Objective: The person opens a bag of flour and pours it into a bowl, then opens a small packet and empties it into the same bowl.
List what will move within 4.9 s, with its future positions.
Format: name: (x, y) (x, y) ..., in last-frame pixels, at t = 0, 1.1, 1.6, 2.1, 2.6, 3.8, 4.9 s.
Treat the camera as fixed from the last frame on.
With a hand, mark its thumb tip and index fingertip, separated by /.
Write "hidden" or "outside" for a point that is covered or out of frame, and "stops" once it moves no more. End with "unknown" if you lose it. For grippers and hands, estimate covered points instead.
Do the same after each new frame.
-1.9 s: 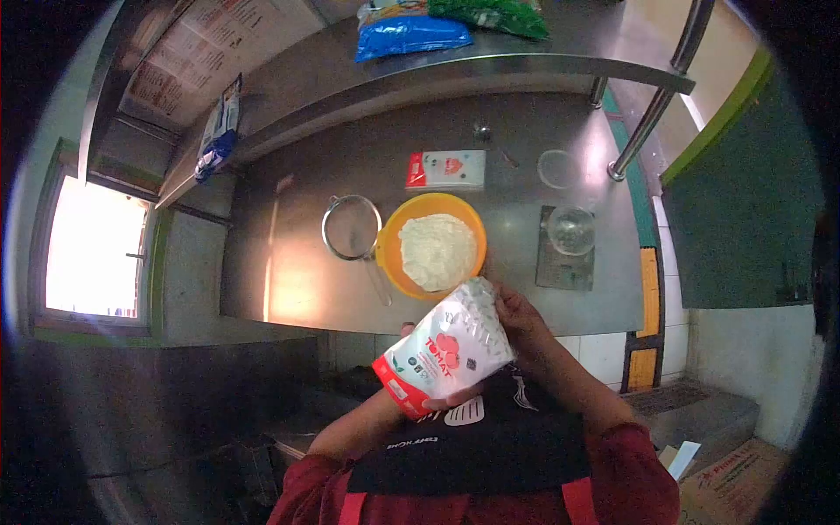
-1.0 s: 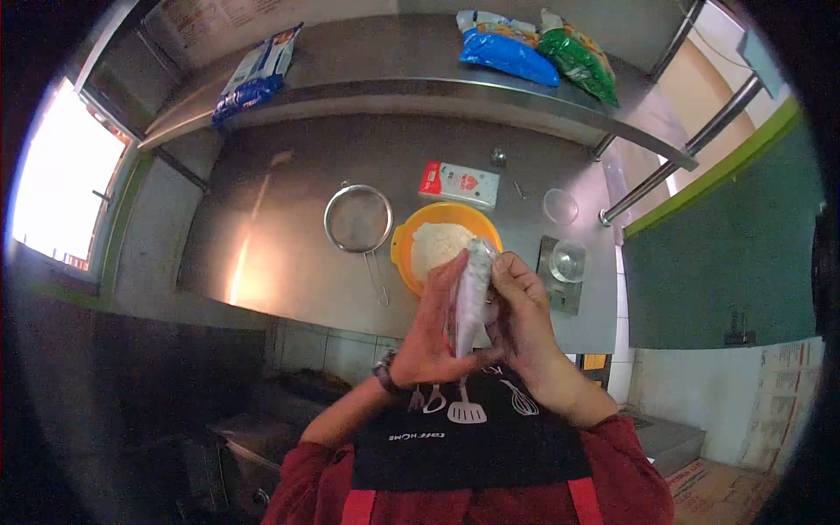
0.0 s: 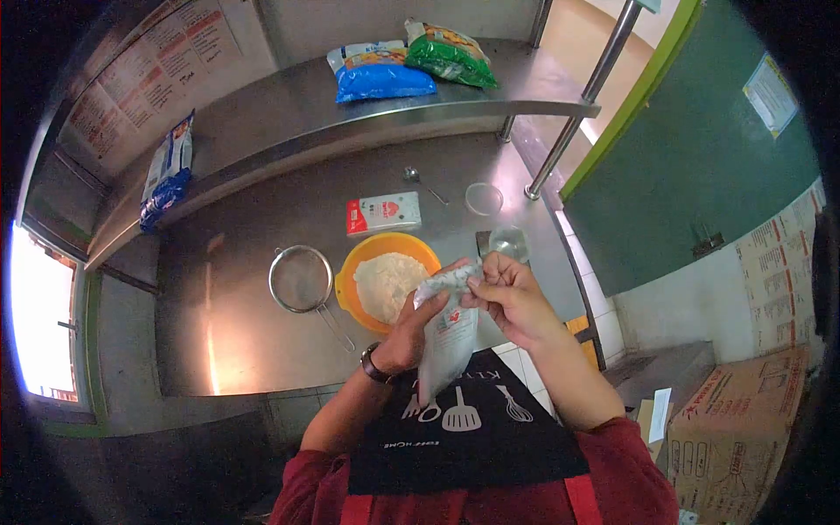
white and red Tomat plastic packet: (448, 325) (474, 311) (504, 371) (505, 398) (475, 401) (486, 301) (481, 285)
left hand: (449, 293)/(463, 261) (459, 304)/(465, 258) (486, 389)/(486, 365) (475, 421)/(480, 398) (443, 419)/(452, 396) (463, 311)/(453, 293) (469, 237)/(459, 229)
right hand: (470, 276)/(491, 276) (487, 283)/(512, 268) (512, 351)/(540, 317) (516, 384)/(541, 354) (497, 390)/(507, 366) (499, 311)/(501, 284) (480, 245)/(475, 210)

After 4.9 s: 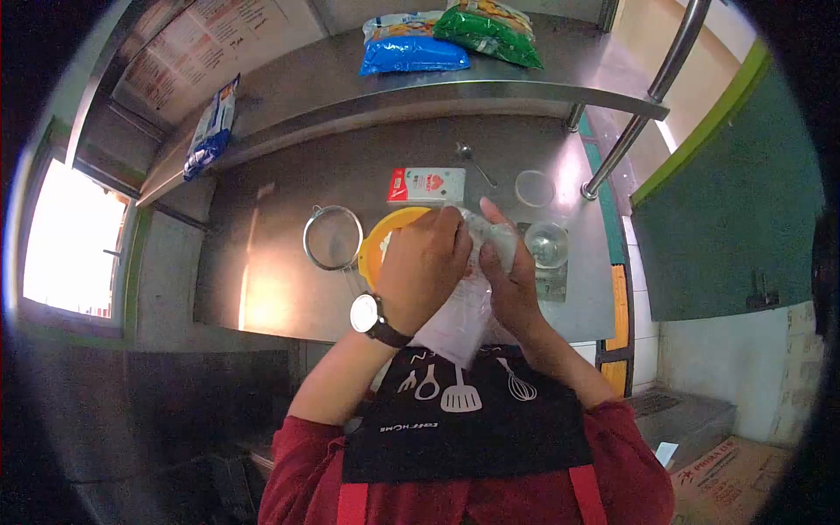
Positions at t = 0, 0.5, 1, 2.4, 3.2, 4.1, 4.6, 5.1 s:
white and red Tomat plastic packet: (469, 289) (467, 282) (462, 293) (461, 322) (460, 309) (407, 316) (394, 339) (395, 388)
left hand: (464, 233)/(455, 223) (449, 240)/(434, 237) (423, 250)/(414, 241) (412, 347)/(381, 315) (402, 268)/(402, 265) (389, 232)/(400, 267) (360, 403)/(454, 334) (367, 430)/(426, 344)
right hand: (477, 244)/(484, 203) (463, 248)/(466, 211) (450, 246)/(462, 224) (430, 318)/(412, 284) (445, 303)/(439, 250) (447, 339)/(444, 336) (419, 329)/(425, 314) (480, 387)/(455, 382)

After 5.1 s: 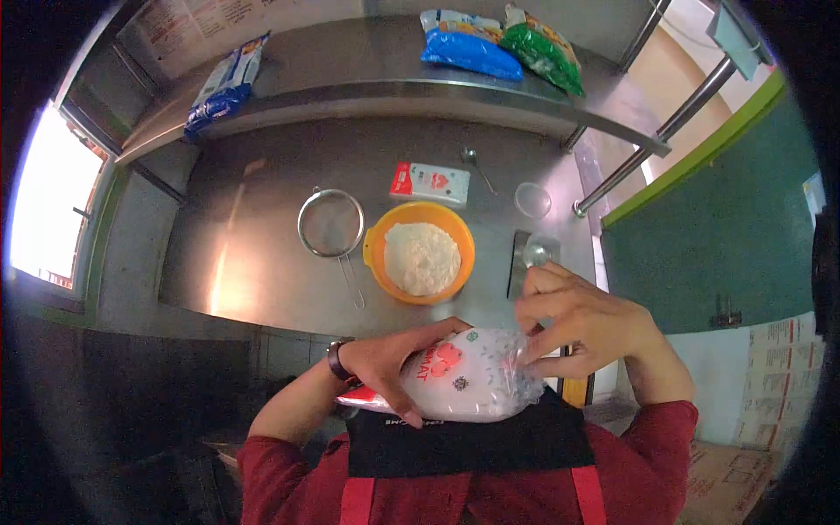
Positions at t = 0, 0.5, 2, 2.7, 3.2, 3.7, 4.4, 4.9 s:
white and red Tomat plastic packet: (453, 375) (440, 387) (575, 247) (588, 181) (505, 166) (491, 173) stops
metal spoon: (478, 168) (478, 168) (478, 168) (475, 167) (459, 170) (461, 163) (455, 167) (455, 167)
small clear plastic cup: (532, 199) (532, 199) (532, 199) (532, 199) (532, 199) (532, 199) (532, 199) (507, 209)
left hand: (416, 424)/(473, 332) (412, 430)/(459, 351) (380, 231)/(392, 219) (496, 190)/(490, 170) (467, 190)/(470, 174) (472, 175)/(474, 159) (360, 255)/(366, 247) (374, 265)/(378, 258)
right hand: (545, 367)/(526, 363) (498, 388)/(470, 375) (616, 267)/(628, 254) (607, 188)/(606, 178) (514, 171)/(507, 161) (499, 202)/(490, 190) (498, 205)/(496, 201) (514, 198)/(513, 195)

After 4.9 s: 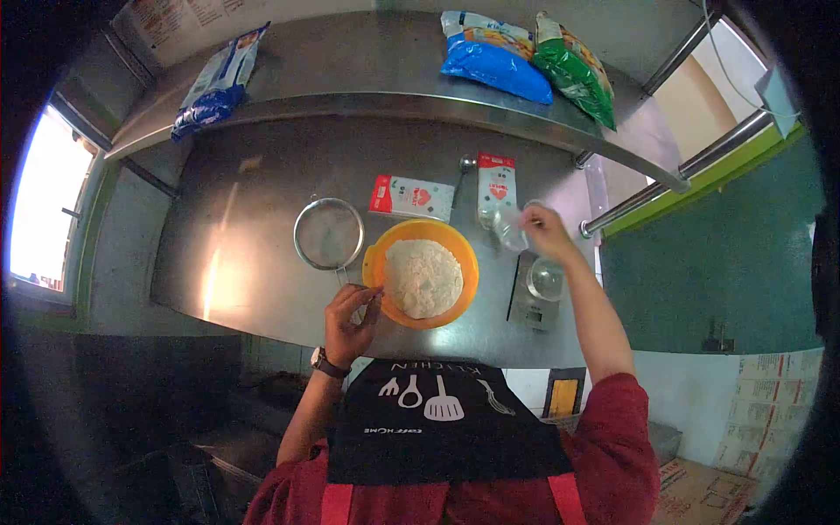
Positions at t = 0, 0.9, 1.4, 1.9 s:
small clear plastic cup: (513, 230) (541, 217) (541, 217) hidden
left hand: (373, 295)/(379, 288) (359, 308)/(360, 298) unknown
right hand: (523, 221)/(522, 218) (502, 192)/(492, 183) unknown

